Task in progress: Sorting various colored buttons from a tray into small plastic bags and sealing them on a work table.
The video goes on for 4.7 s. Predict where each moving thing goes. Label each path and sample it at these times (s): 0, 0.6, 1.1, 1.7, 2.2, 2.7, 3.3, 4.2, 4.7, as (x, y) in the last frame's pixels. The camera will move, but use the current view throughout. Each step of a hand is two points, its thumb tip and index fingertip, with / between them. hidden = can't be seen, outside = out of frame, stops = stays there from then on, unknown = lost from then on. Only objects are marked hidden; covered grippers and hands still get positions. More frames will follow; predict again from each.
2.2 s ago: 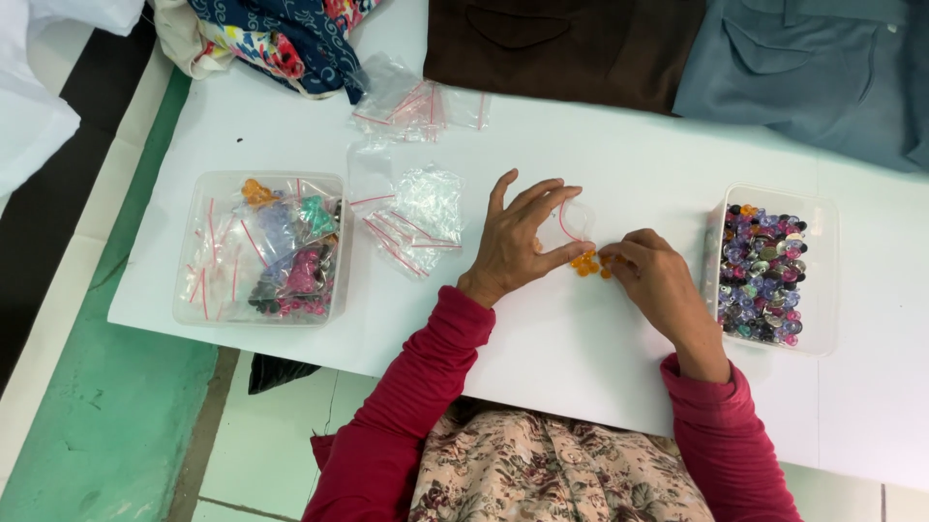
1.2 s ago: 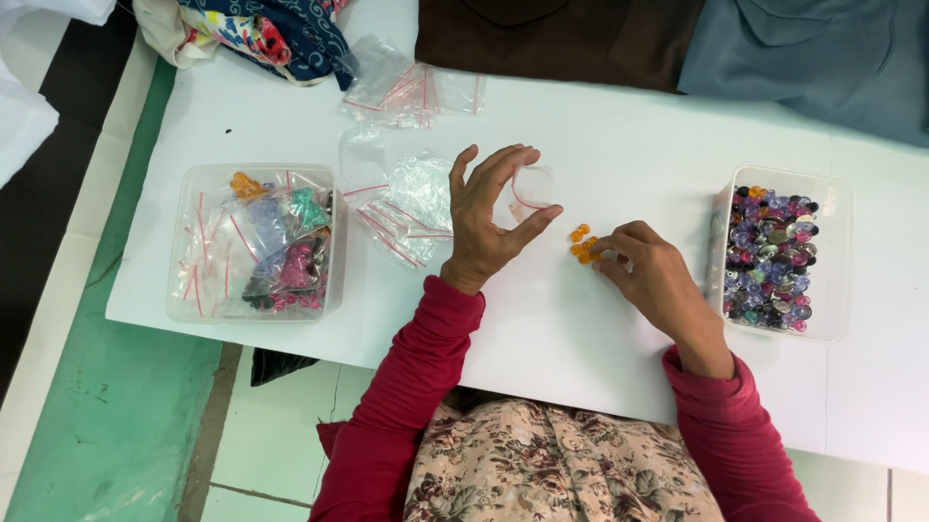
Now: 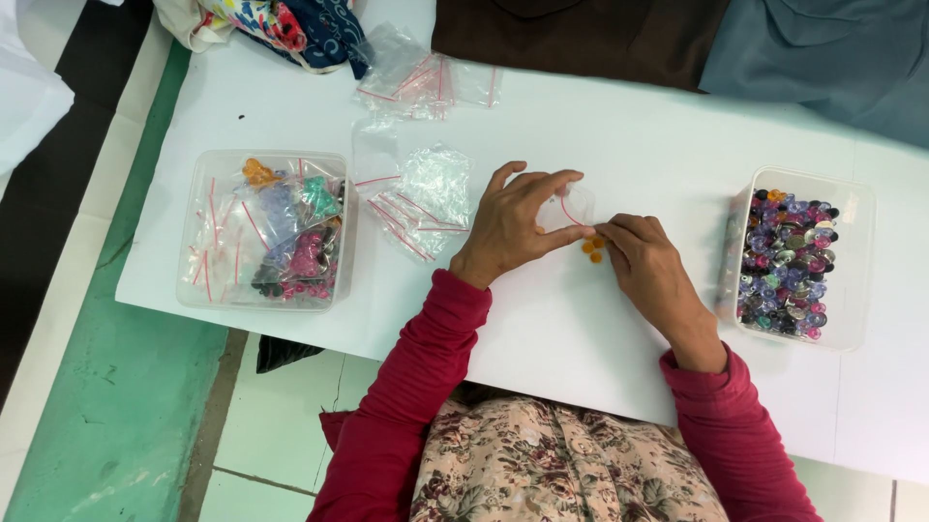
small clear zip bag: (568, 210) (564, 213) (571, 233) (541, 200) (575, 233) (581, 235) (619, 209) (609, 208) (608, 214)
orange buttons: (594, 248) (594, 248) (617, 241) (604, 238) (590, 235) (592, 234) (594, 233) (584, 217) (584, 223)
left hand: (590, 233)/(578, 172) (586, 236)/(579, 177) (589, 258)/(582, 210) (572, 220)/(552, 156) (598, 257)/(586, 209) (610, 258)/(594, 214) (600, 237)/(572, 160) (596, 247)/(588, 219) (594, 243)/(577, 231)
right hand: (612, 242)/(600, 228) (621, 235)/(613, 219) (617, 247)/(614, 233) (578, 245)/(576, 232) (599, 237)/(596, 217) (609, 236)/(603, 217) (614, 217)/(612, 211) (591, 217)/(594, 220) (603, 225)/(603, 225)

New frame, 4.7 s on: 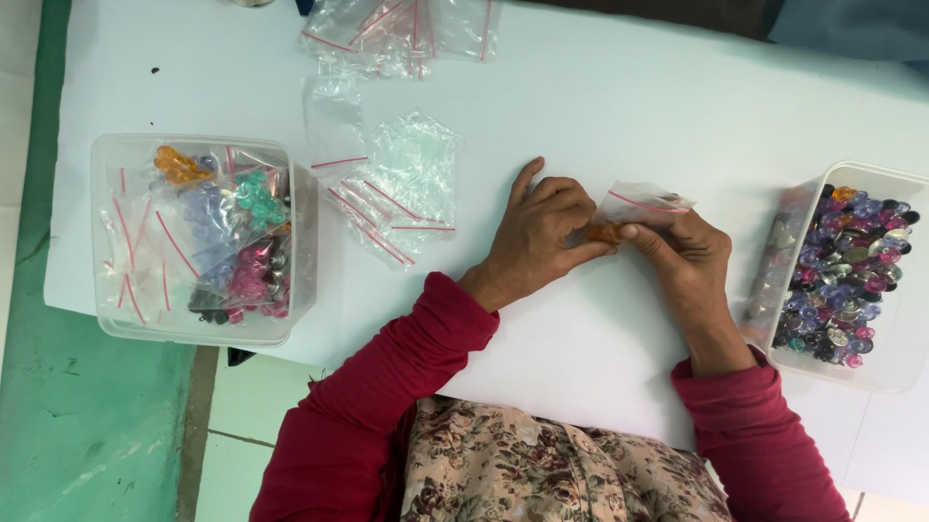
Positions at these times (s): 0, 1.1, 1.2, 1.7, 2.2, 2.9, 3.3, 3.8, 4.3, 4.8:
small clear zip bag: (633, 215) (650, 207) (653, 203) (646, 203) (637, 215) (627, 227) (626, 221) (645, 217) (644, 228) (638, 235)
orange buttons: (604, 232) (622, 232) (618, 233) (616, 236) (614, 247) (608, 251) (603, 253) (616, 249) (611, 247) (616, 255)
left hand: (612, 248)/(592, 231) (618, 233)/(596, 230) (613, 228)/(600, 225) (616, 226)/(596, 228) (617, 237)/(596, 235) (611, 239)/(593, 237) (612, 236)/(592, 237) (624, 256)/(628, 201) (618, 252)/(607, 237) (615, 242)/(607, 236)
right hand: (627, 230)/(626, 228) (632, 226)/(631, 214) (631, 230)/(628, 228) (633, 227)/(631, 227) (631, 234)/(631, 232) (623, 237)/(624, 240) (615, 241)/(620, 247) (629, 235)/(623, 243) (634, 240)/(635, 232) (648, 237)/(652, 230)

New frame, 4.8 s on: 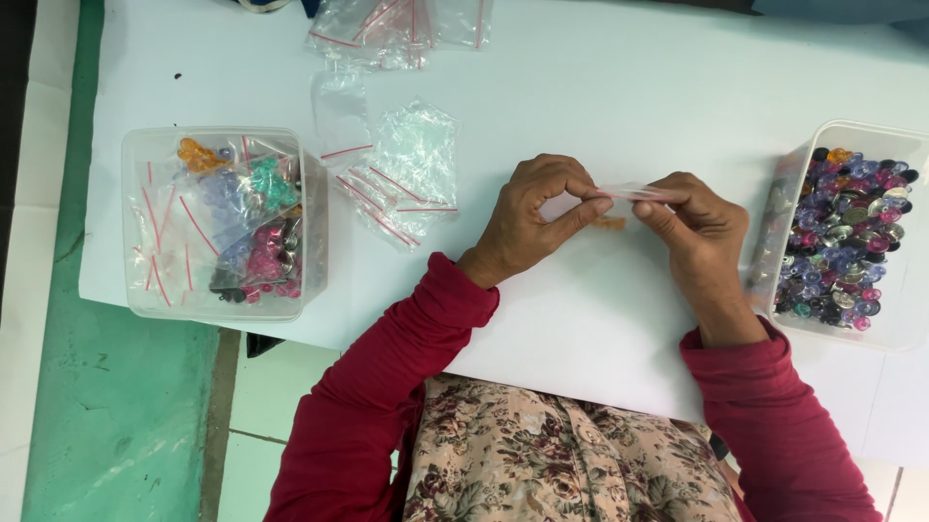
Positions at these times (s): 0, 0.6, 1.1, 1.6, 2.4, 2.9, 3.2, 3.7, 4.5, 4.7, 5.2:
small clear zip bag: (627, 202) (623, 205) (613, 206) (612, 197) (624, 187) (627, 219) (629, 227) (623, 223) (431, 250) (150, 254) (157, 208)
orange buttons: (607, 222) (597, 227) (586, 237) (586, 231) (602, 209) (619, 238) hidden hidden (433, 275) (330, 247) (148, 198)
clear tray of mixed buttons: (851, 232) (851, 232) (851, 232) (851, 232) (858, 228) (840, 251) stops
left hand: (603, 207)/(595, 202) (600, 204)/(595, 205) (594, 199)/(591, 199) (589, 191)/(582, 197) (595, 194)/(582, 206) (618, 229)/(619, 211) (618, 232)/(619, 220) (608, 228)/(610, 219) (369, 270)/(359, 267) (119, 297)/(99, 288) (194, 245)/(181, 218)
right hand: (639, 205)/(642, 198) (620, 219)/(631, 214) (604, 233)/(609, 226) (599, 224)/(603, 226) outside/(899, 268) (658, 213)/(658, 211) (632, 229)/(637, 213) (636, 225)/(640, 212) (469, 238)/(461, 223) (201, 207)/(167, 225) (196, 200)/(194, 214)

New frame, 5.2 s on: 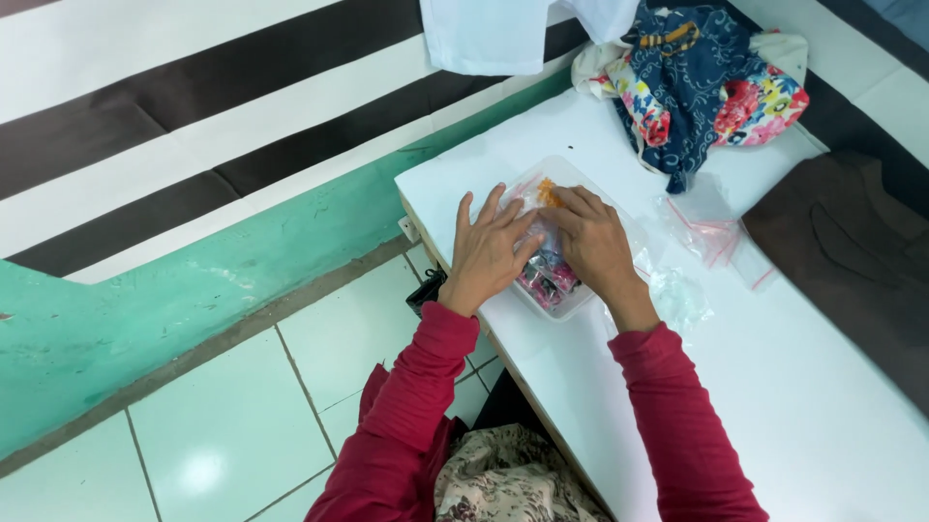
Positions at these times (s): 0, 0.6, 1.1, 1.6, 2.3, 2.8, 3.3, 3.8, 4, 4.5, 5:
pink button: hidden hidden hidden hidden hidden hidden (800, 501) (790, 445) stops
left hand: (545, 235)/(537, 214) (672, 284)/(683, 262) outside outside outside outside (788, 485)/(787, 473) outside outside outside (763, 448)/(765, 440)
right hand: (561, 216)/(539, 217) (759, 300)/(757, 266) outside outside outside outside (812, 518)/(822, 512) outside outside outside (787, 479)/(792, 474)

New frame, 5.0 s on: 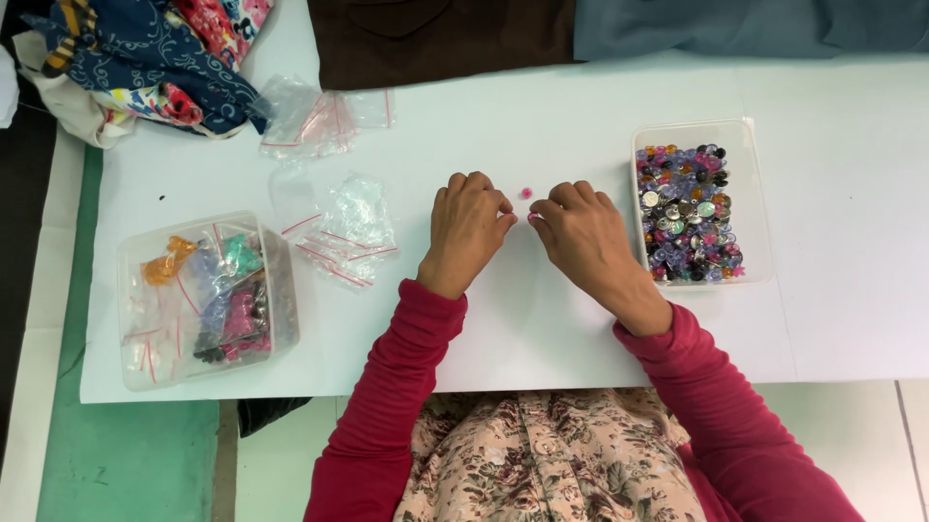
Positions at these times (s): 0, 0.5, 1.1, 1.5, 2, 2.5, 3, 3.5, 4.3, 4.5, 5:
pink button: (531, 218) (497, 209) stops
left hand: (507, 219)/(504, 213) (637, 221)/(643, 219) (656, 227)/(657, 239) (658, 218)/(663, 240) (650, 209)/(669, 208) (476, 215)/(485, 202) (530, 200)/(544, 186) (671, 245)/(670, 268) (638, 228)/(653, 243) (638, 227)/(651, 246) (632, 223)/(626, 212)
right hand: (539, 218)/(539, 211) (701, 209)/(692, 193) (696, 246)/(689, 235) (707, 242)/(689, 242) (692, 217)/(674, 193) (518, 214)/(500, 198) (578, 206)/(561, 189) (719, 255)/(702, 250) (712, 240)/(700, 233) (706, 254)/(701, 247) (652, 213)/(646, 205)

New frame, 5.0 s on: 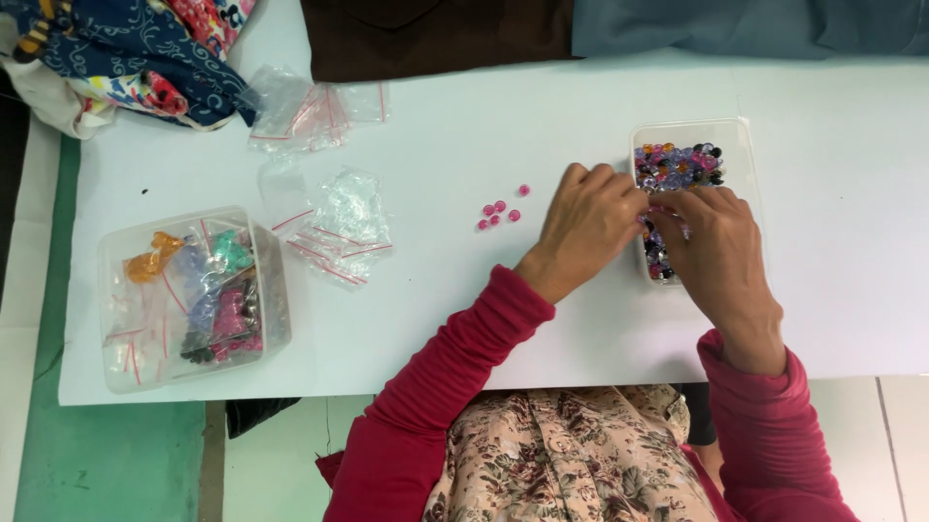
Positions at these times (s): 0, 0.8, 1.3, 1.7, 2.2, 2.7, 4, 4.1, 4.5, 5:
small clear zip bag: hidden hidden hidden hidden hidden hidden (391, 250) (431, 243) (485, 221) (507, 205)
left hand: (640, 222)/(634, 211) (573, 192)/(573, 183) (699, 166)/(694, 178) (689, 156)/(688, 175) (516, 203)/(521, 195) (418, 216)/(419, 204) (384, 261)/(359, 229) (406, 247)/(404, 238) (470, 214)/(467, 211) (497, 215)/(489, 215)
right hand: (660, 213)/(654, 205) (612, 204)/(610, 195) (728, 179)/(725, 169) (722, 179)/(719, 158) (555, 209)/(559, 200) (453, 210)/(451, 199) (409, 254)/(411, 250) (451, 245)/(450, 241) (519, 211)/(514, 202) (530, 200)/(526, 191)

